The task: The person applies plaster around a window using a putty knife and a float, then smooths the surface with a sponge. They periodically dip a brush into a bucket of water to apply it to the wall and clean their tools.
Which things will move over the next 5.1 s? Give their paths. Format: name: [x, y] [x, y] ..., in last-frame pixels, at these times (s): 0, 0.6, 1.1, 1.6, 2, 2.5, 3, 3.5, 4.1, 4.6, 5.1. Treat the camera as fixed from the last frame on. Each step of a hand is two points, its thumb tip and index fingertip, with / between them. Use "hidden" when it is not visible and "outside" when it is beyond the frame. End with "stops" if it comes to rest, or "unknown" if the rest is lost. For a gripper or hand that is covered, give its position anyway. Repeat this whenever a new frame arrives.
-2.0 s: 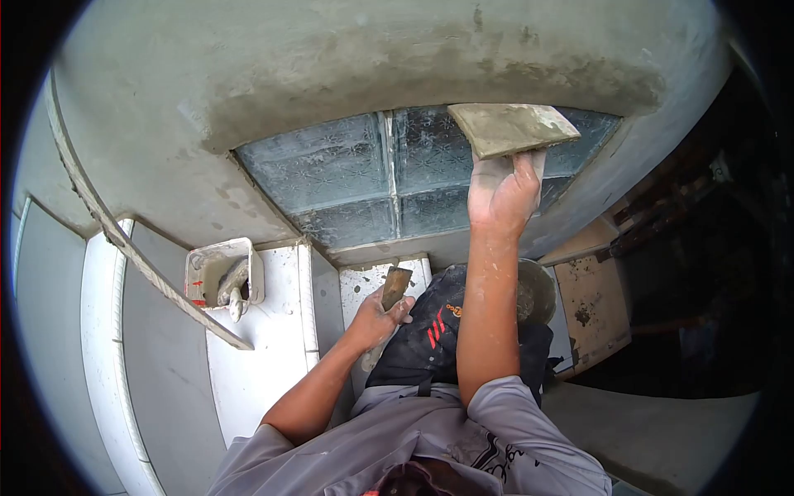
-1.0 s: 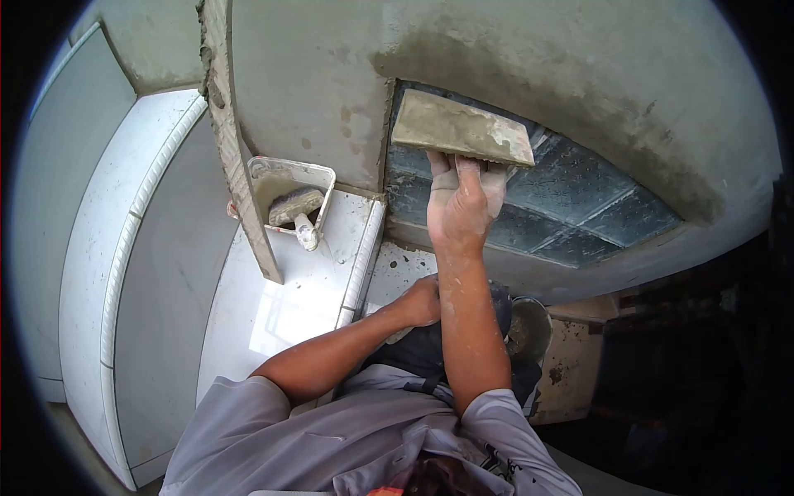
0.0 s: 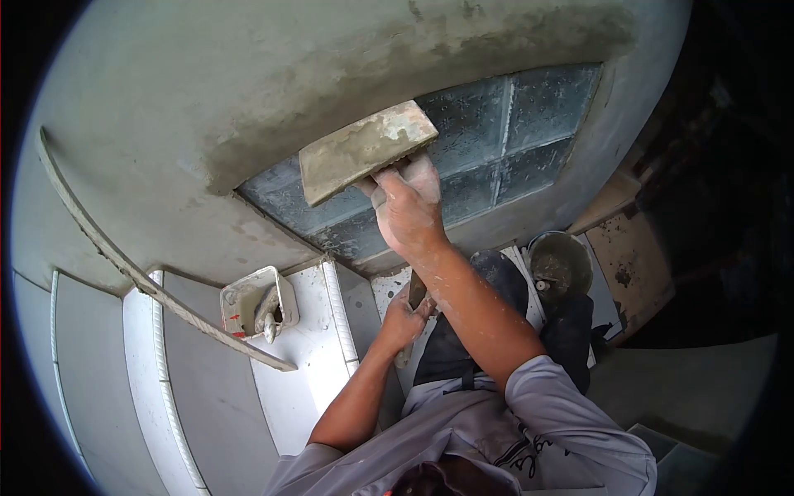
rectangular plastering float: [367, 151] [600, 105] [284, 127] [253, 129] [530, 264] [552, 282] [539, 253] [486, 266] [413, 286] [453, 317] [453, 317]
rusty putty knife: [414, 300] [411, 303] [407, 330] [406, 313] [435, 313] [511, 285] [497, 263] [466, 291] [480, 323] [563, 162] [544, 133]
left hand: [438, 299]/[433, 287] [431, 290]/[426, 297] [430, 311]/[423, 311] [426, 300]/[423, 300] [446, 299]/[446, 299] [530, 268]/[520, 272] [519, 249]/[510, 250] [467, 272]/[461, 263] [396, 287]/[401, 282] [464, 242]/[448, 234] [545, 107]/[547, 112]
right hand: [370, 168]/[380, 127] [577, 109]/[586, 94] [302, 147]/[296, 131] [279, 183]/[270, 140] [529, 264]/[532, 248] [551, 282]/[544, 272] [550, 290]/[563, 269] [492, 322]/[485, 291] [517, 340]/[498, 315] [560, 214]/[574, 170] [531, 194]/[548, 146]

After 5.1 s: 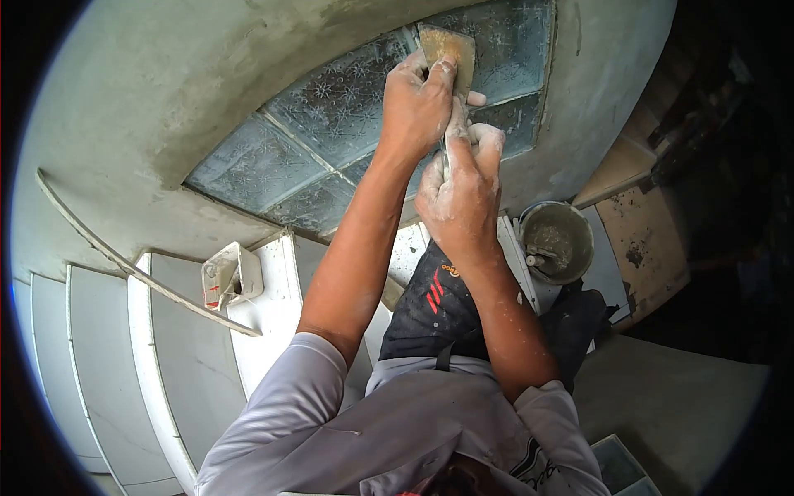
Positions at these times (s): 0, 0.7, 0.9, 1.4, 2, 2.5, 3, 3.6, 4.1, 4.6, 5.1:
rusty putty knife: [454, 87] [462, 79] [466, 105] [470, 106] [415, 128] [501, 89] [498, 59] [481, 64] [461, 71] [431, 84] [435, 86]
left hand: [452, 56]/[465, 62] [458, 56]/[470, 59] [462, 79]/[472, 82] [466, 87]/[474, 89] [399, 101]/[414, 96] [440, 67]/[459, 62] [430, 50]/[454, 58] [409, 60]/[438, 62] [394, 69]/[423, 70] [370, 78]/[400, 87] [300, 157]/[287, 152]
right hand: [442, 162]/[455, 102] [460, 156]/[468, 96] [462, 174]/[470, 122] [477, 171]/[472, 125] [429, 197]/[440, 144] [486, 100]/[506, 72] [485, 67]/[490, 40] [466, 73]/[472, 48] [447, 83]/[454, 55] [425, 93]/[434, 70] [408, 80]/[416, 64]

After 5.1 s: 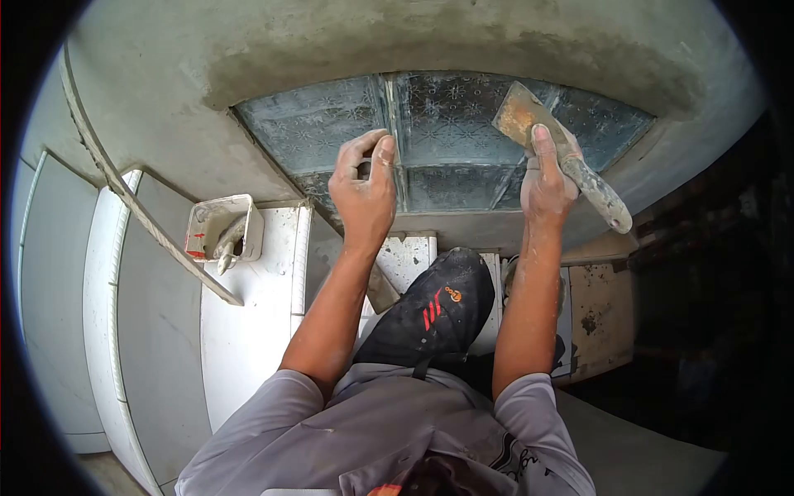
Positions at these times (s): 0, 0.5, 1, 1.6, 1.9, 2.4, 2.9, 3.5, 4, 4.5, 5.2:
rusty putty knife: [553, 146] [498, 132] [479, 127] [453, 128] [453, 125] [415, 130] [365, 128] [305, 148] [353, 156] [493, 263] [375, 239]
left hand: [397, 143]/[375, 129] [386, 133]/[330, 101] [386, 135]/[327, 103] [384, 136]/[328, 104] [375, 140]/[328, 107] [361, 147]/[336, 111] [327, 143]/[307, 107] [282, 153]/[258, 134] [343, 164]/[303, 137] [453, 230]/[455, 224] [328, 246]/[339, 238]
right hand: [538, 131]/[543, 117] [467, 113]/[471, 107] [450, 111]/[452, 103] [425, 112]/[428, 103] [420, 113]/[425, 102] [387, 114]/[393, 104] [339, 122]/[348, 109] [273, 149]/[279, 132] [323, 156]/[322, 141] [473, 255]/[477, 235] [392, 269]/[393, 247]

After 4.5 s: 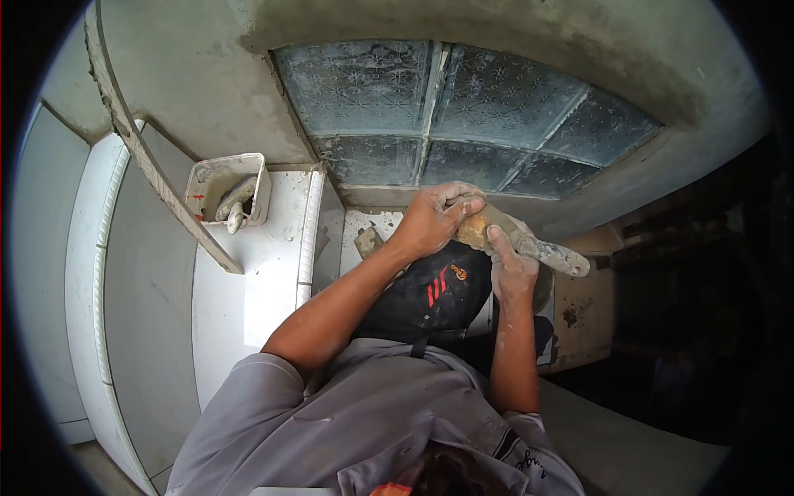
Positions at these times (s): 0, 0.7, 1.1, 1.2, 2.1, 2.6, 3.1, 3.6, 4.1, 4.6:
rusty putty knife: [515, 238] [396, 207] [350, 179] [348, 180] [328, 148] [329, 146] [323, 126] [374, 164] [308, 10] [251, 8]
left hand: [481, 203]/[479, 198] [346, 212]/[354, 206] [371, 240]/[369, 233] [372, 241]/[370, 234] [379, 252]/[375, 245] [378, 253]/[375, 243] [380, 255]/[377, 246] [323, 181]/[343, 166] [381, 193]/[386, 187] [394, 205]/[392, 194]
right hand: [496, 229]/[498, 211] [412, 239]/[413, 217] [362, 204]/[365, 186] [362, 203]/[364, 186] [341, 174]/[343, 155] [341, 174]/[344, 153] [339, 162]/[340, 137] [419, 171]/[418, 128] outside outside

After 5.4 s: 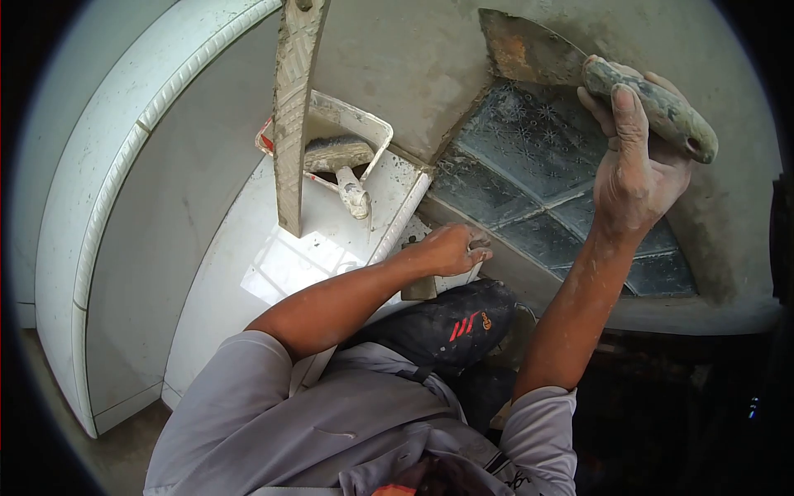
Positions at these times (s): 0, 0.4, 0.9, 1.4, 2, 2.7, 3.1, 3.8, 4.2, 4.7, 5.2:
rusty putty knife: [583, 72] [539, 90] [550, 115] [496, 131] [504, 149] [474, 154] [470, 154] [474, 166] [466, 166] [581, 331] [532, 353]
left hand: [486, 253]/[483, 241] [487, 254]/[483, 240] [485, 252]/[479, 239] [484, 259]/[478, 247] [484, 259]/[480, 244] [484, 267]/[473, 253] [480, 267]/[469, 255] [475, 269]/[469, 254] [473, 271]/[469, 257] [467, 273]/[462, 271] [502, 331]/[511, 299]
right hand: [620, 86]/[642, 70] [575, 108]/[603, 85] [570, 130]/[597, 112] [509, 143]/[532, 125] [516, 163]/[537, 145] [482, 168]/[501, 151] [481, 168]/[502, 153] [480, 178]/[499, 163] [464, 180]/[482, 164] [597, 340]/[600, 333] [537, 356]/[538, 355]

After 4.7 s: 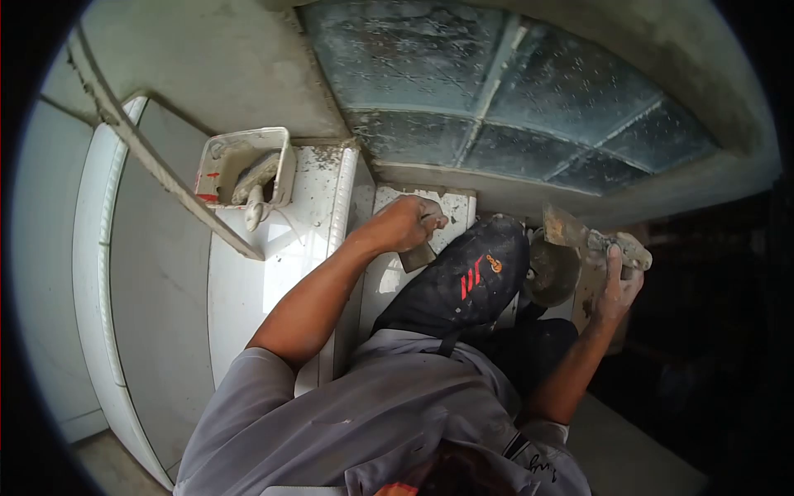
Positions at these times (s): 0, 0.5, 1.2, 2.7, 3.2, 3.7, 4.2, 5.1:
rusty putty knife: [592, 242] [575, 275] [546, 254] [569, 290] [577, 258] [479, 201] [224, 127] [249, 65]
long plaster-covered straightedge: [136, 143] [136, 143] [136, 143] [105, 149] [97, 155] [61, 168] stops
left hand: [437, 224]/[434, 224] [517, 268]/[513, 230] [519, 252]/[517, 221] [123, 125]/[100, 132] [126, 129]/[84, 144] [206, 225]/[193, 189] [210, 163]/[226, 168] [239, 68]/[218, 79]
right hand: [614, 247]/[617, 236] [582, 276]/[583, 274] [550, 256]/[546, 254] [563, 302]/[562, 292] [581, 285]/[573, 257] [495, 259]/[471, 213] [271, 263]/[258, 186] [407, 219]/[406, 193]

